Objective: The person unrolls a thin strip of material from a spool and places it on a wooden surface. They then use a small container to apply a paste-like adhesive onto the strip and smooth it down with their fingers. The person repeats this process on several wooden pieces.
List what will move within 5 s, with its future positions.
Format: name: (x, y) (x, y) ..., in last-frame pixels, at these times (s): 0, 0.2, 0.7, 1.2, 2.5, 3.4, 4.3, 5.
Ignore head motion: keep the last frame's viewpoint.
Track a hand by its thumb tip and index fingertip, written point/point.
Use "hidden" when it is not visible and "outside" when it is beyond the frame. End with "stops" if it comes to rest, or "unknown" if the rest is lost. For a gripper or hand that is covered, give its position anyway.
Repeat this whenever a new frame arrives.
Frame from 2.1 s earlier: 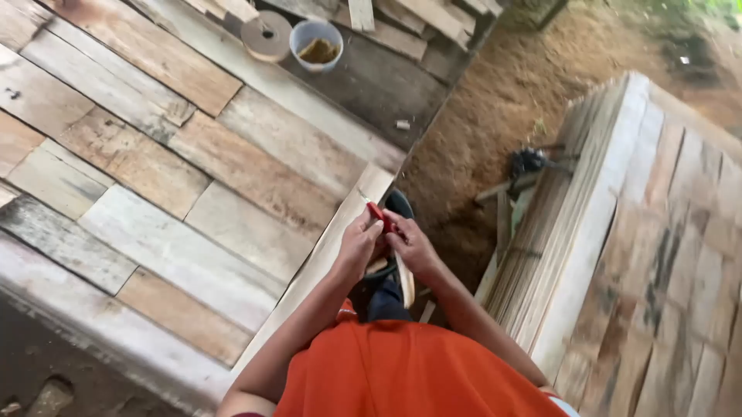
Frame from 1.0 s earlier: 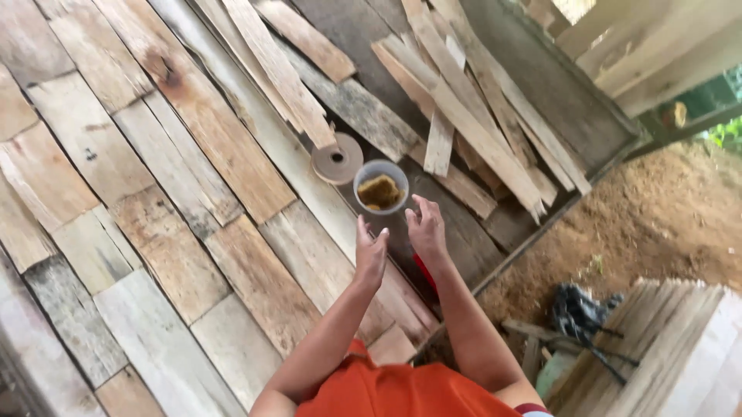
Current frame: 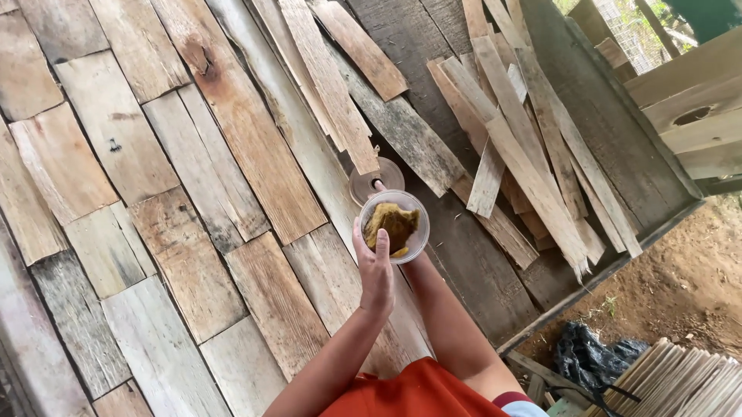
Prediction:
clear plastic cup with yellow-brown contents: (393, 227) (379, 231) (364, 267) (392, 388) outside (43, 306) (51, 204) (51, 204)
brown paper tape roll: (377, 181) (381, 187) (442, 230) (452, 393) outside (26, 392) (30, 200) outside
left hand: (387, 228)/(362, 217) (367, 232)/(348, 219) (348, 275)/(331, 264) (376, 390)/(362, 357) outside (4, 291)/(29, 293) (10, 160)/(31, 160) outside/(6, 231)
right hand: (380, 208)/(379, 203) (374, 218)/(376, 213) (422, 259)/(431, 244) (430, 412)/(441, 405) outside (29, 412)/(18, 404) (32, 238)/(23, 223) outside

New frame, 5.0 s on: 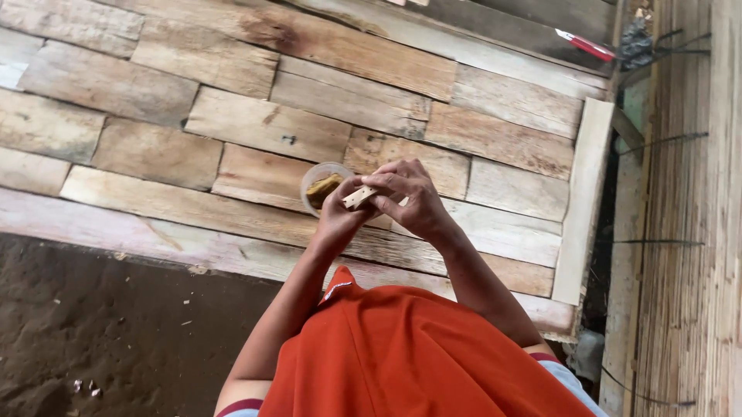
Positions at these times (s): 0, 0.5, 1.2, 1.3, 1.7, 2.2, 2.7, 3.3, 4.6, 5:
brown paper tape roll: (365, 196) (440, 230) (433, 191) (427, 187) (380, 174) (410, 177) (400, 164) (397, 160) (414, 168) (411, 169)
long perforated paper tape strip: hidden hidden hidden hidden (453, 202) (505, 212) (468, 219) (478, 209) (522, 196) (485, 219)
left hand: (382, 208)/(374, 179) (448, 238)/(452, 218) (401, 193)/(426, 177) (391, 192)/(415, 173) (339, 188)/(365, 165) (368, 182)/(397, 162) (363, 172)/(383, 151) (363, 169)/(386, 151) (378, 177)/(402, 156) (373, 176)/(396, 154)
right hand: (371, 199)/(366, 182) (485, 187)/(479, 184) (446, 231)/(449, 199) (445, 222)/(443, 217) (498, 210)/(499, 214) (446, 198)/(446, 190) (497, 186)/(500, 170) (502, 202)/(495, 193) (454, 196)/(456, 197) (511, 185)/(513, 165)

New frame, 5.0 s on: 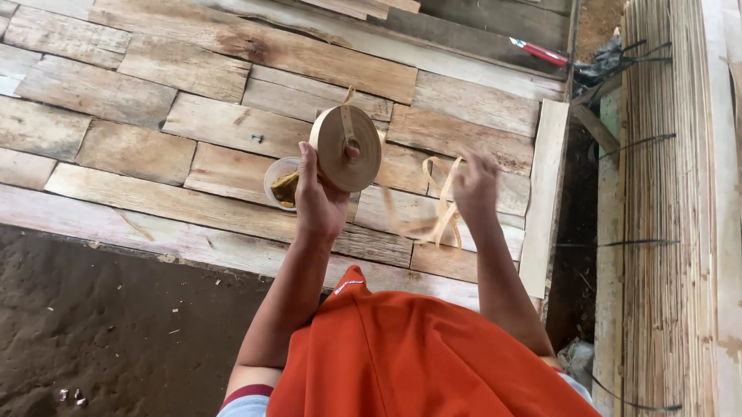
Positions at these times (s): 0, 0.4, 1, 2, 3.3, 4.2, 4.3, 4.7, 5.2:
clear plastic cup with yellow-brown contents: (284, 184) (284, 184) (284, 184) (284, 184) (301, 189) (402, 208) stops
brown paper tape roll: (347, 148) (355, 151) (367, 158) (367, 193) (355, 147) stops
long perforated paper tape strip: (441, 208) (424, 213) (455, 186) (440, 176) (414, 182) (453, 179) (445, 197) stops
left hand: (301, 149)/(327, 131) (311, 149)/(340, 134) (324, 152)/(352, 140) (326, 165)/(348, 173) (275, 185)/(275, 194) (388, 200)/(392, 178) (416, 196)/(435, 184) (404, 228)/(416, 219) (392, 229)/(391, 232)
right hand: (458, 172)/(457, 151) (409, 171)/(412, 168) (386, 195)/(390, 195) (376, 182)/(381, 178) (452, 122)/(457, 119) (454, 181)/(453, 171) (449, 176)/(450, 170) (461, 159)/(463, 156) (479, 147)/(484, 142)

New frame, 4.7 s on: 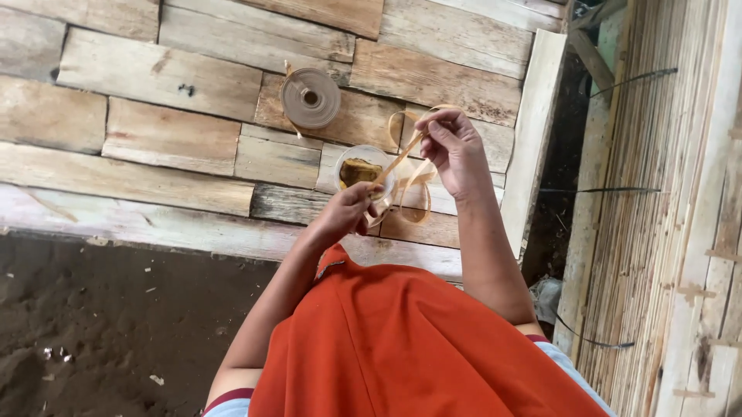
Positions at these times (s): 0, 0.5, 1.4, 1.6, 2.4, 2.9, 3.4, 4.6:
long perforated paper tape strip: (407, 166) (412, 159) (383, 167) (413, 139) (424, 148) (427, 145) (446, 165) (447, 153)
left hand: (367, 200)/(381, 189) (355, 202)/(354, 204) (357, 192)/(361, 205) (356, 190)/(361, 206) (374, 192)/(384, 216) (413, 180)/(425, 189) (484, 221)/(481, 220) (540, 113)/(542, 98)
right hand: (430, 122)/(432, 118) (454, 103)/(460, 97) (394, 149)/(379, 136) (385, 205)/(354, 185) (379, 210)/(357, 188) (434, 142)/(383, 157) (591, 105)/(576, 101) (621, 62)/(606, 70)

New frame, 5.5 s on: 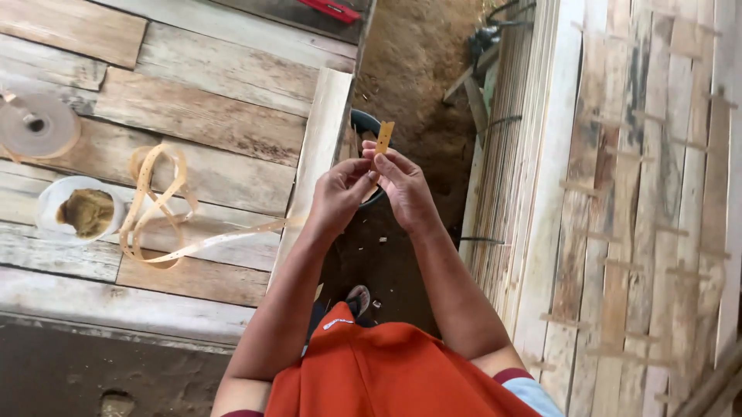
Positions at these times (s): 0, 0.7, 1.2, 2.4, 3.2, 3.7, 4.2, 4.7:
long perforated paper tape strip: (165, 214) (148, 197) (164, 197) (172, 211) (174, 210) (172, 197) (172, 198) (173, 209)
left hand: (382, 173)/(377, 162) (329, 98)/(332, 97) (332, 88)/(335, 99) (342, 103)/(335, 103) (340, 85)/(339, 98) (343, 69)/(331, 89) (342, 64)/(332, 90) (342, 82)/(333, 100)
right hand: (376, 155)/(367, 151) (334, 66)/(335, 64) (336, 65)/(334, 62) (340, 77)/(339, 71) (339, 73)/(342, 65) (341, 71)/(344, 62) (334, 78)/(343, 61) (333, 61)/(341, 52)

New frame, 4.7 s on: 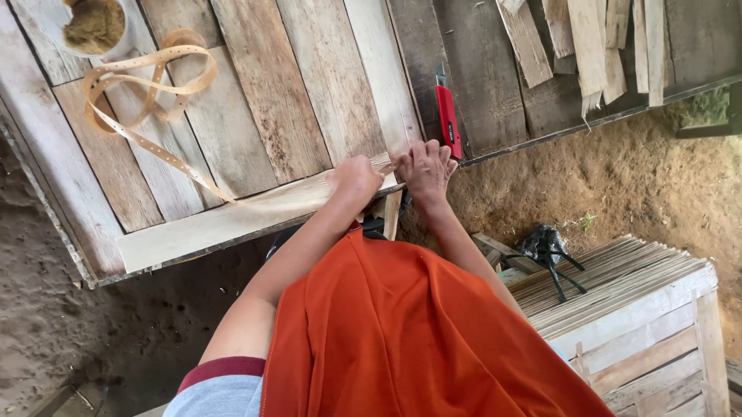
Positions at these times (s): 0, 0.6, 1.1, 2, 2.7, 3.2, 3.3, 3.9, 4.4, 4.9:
left hand: (384, 177)/(367, 175) (383, 174)/(374, 179) (380, 180)/(380, 178) (377, 180)/(375, 180) (376, 186)/(372, 185) (377, 196)/(380, 194) (376, 198)/(378, 199) stops
right hand: (401, 155)/(415, 157) (376, 174)/(411, 159) (378, 167)/(409, 160) (382, 172)/(386, 168) (404, 161)/(398, 159) (391, 177)/(391, 155) (390, 177)/(392, 154) (391, 163)/(399, 152) (396, 169)/(408, 154) (396, 167)/(409, 151)

